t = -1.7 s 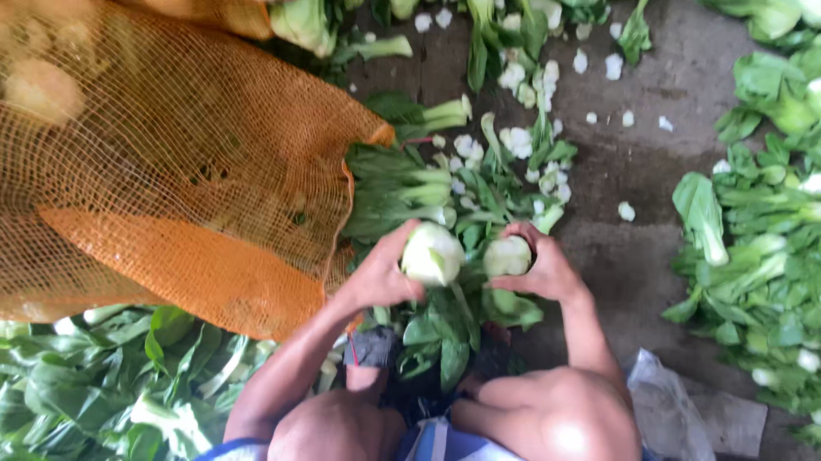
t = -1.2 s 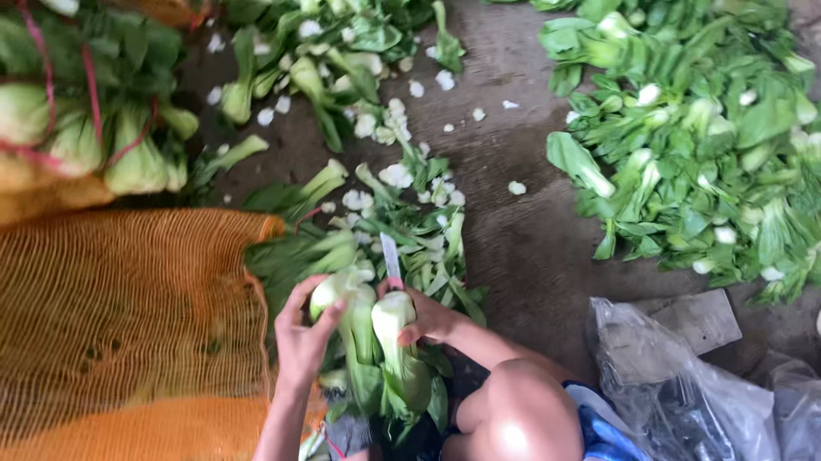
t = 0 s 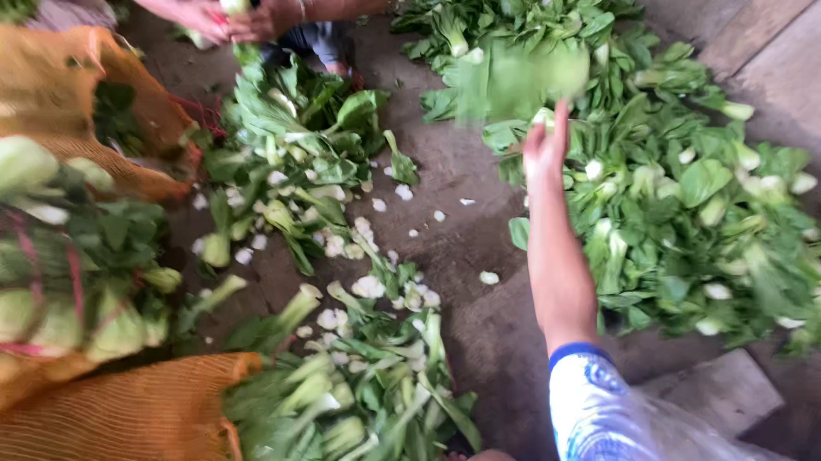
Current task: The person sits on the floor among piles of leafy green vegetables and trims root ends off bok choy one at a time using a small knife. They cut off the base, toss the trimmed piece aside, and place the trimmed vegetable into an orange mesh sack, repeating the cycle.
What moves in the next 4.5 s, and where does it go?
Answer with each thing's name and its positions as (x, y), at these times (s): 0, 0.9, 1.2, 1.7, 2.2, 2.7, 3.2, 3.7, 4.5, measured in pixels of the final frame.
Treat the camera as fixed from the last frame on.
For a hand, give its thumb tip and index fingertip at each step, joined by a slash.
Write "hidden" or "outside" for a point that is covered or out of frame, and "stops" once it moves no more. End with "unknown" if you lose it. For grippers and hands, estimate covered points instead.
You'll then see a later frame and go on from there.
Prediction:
small knife with red handle: hidden (431, 302) (399, 335) (346, 436) (345, 452) (381, 399) (415, 319) (361, 425) (351, 436)
slender bok choy: (289, 421) (289, 421) (288, 424) outside outside outside (359, 395) (340, 442) (333, 450)
leafy bok choy: hidden hidden hidden (289, 437) (289, 437) (289, 437) (336, 443) (326, 448) (343, 459)
left hand: (329, 455)/(320, 426) (341, 382)/(316, 359) (343, 387)/(318, 370) outside/(318, 426) outside/(336, 442) (342, 460)/(332, 432) (366, 434)/(342, 398) (348, 456)/(309, 421) outside/(325, 436)
right hand: (550, 108)/(555, 110) (423, 311)/(420, 312) (394, 339)/(391, 345) (347, 402)/(364, 418) (343, 420)/(358, 433) (388, 374)/(382, 396) (434, 366)/(410, 342) (373, 455)/(369, 414) outside/(355, 426)

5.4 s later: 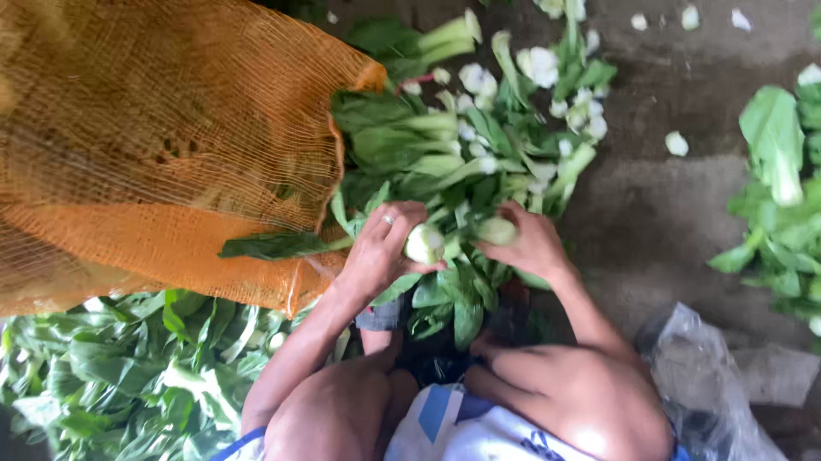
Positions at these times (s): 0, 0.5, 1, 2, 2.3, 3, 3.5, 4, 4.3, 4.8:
small knife with red handle: (469, 224) (472, 219) (502, 218) (565, 216) (550, 212) (453, 250) (465, 222) (500, 200) (562, 203) (487, 215)
slender bok choy: (490, 233) (463, 279) hidden hidden hidden hidden hidden hidden hidden hidden
bok choy with rounded leaves: (410, 158) (410, 158) (410, 158) (410, 158) (418, 238) (427, 242) (396, 244) (442, 239) (519, 244) (507, 233)
bok choy with dark leaves: (402, 122) (402, 122) (402, 122) (402, 122) (402, 122) (402, 122) (402, 122) (402, 122) (401, 118) (453, 206)
left hand: (439, 269)/(422, 215) (403, 225)/(419, 215) (431, 208)/(425, 162) (442, 275)/(427, 259) (451, 210)/(449, 175) (447, 268)/(435, 216) (444, 270)/(425, 224) (447, 228)/(453, 204) (451, 147)/(441, 103) (474, 239)/(453, 167)
right hand: (477, 253)/(490, 217) (462, 261)/(456, 234) unknown

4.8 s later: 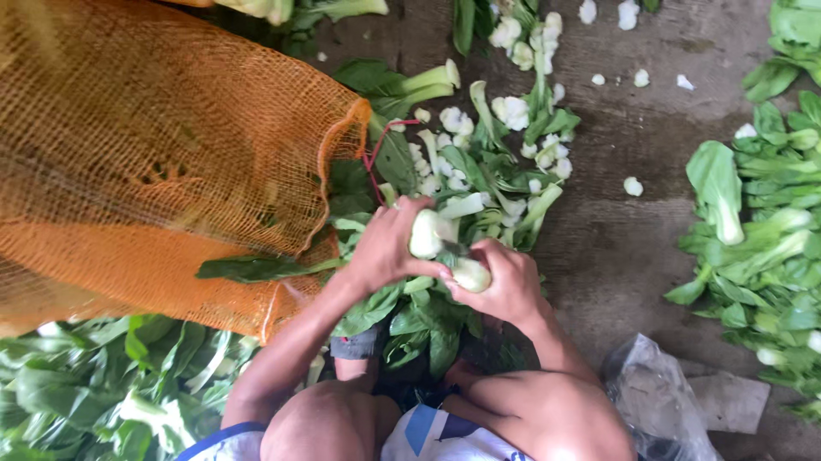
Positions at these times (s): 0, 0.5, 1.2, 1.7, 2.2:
small knife with red handle: (459, 250) (434, 269) (455, 241) (584, 220) (706, 200)
bok choy with rounded leaves: (470, 275) (442, 367) (568, 449) (501, 322) hidden
bok choy with dark leaves: (427, 241) (421, 260) (362, 299) (401, 288) hidden
left hand: (446, 272)/(428, 205) (437, 291)/(411, 231) (335, 232)/(383, 245) (365, 238)/(377, 237) (318, 193)/(325, 188)
right hand: (451, 284)/(476, 253) (431, 283)/(455, 265) (436, 295)/(418, 261) (502, 258)/(493, 254) (726, 164)/(720, 174)

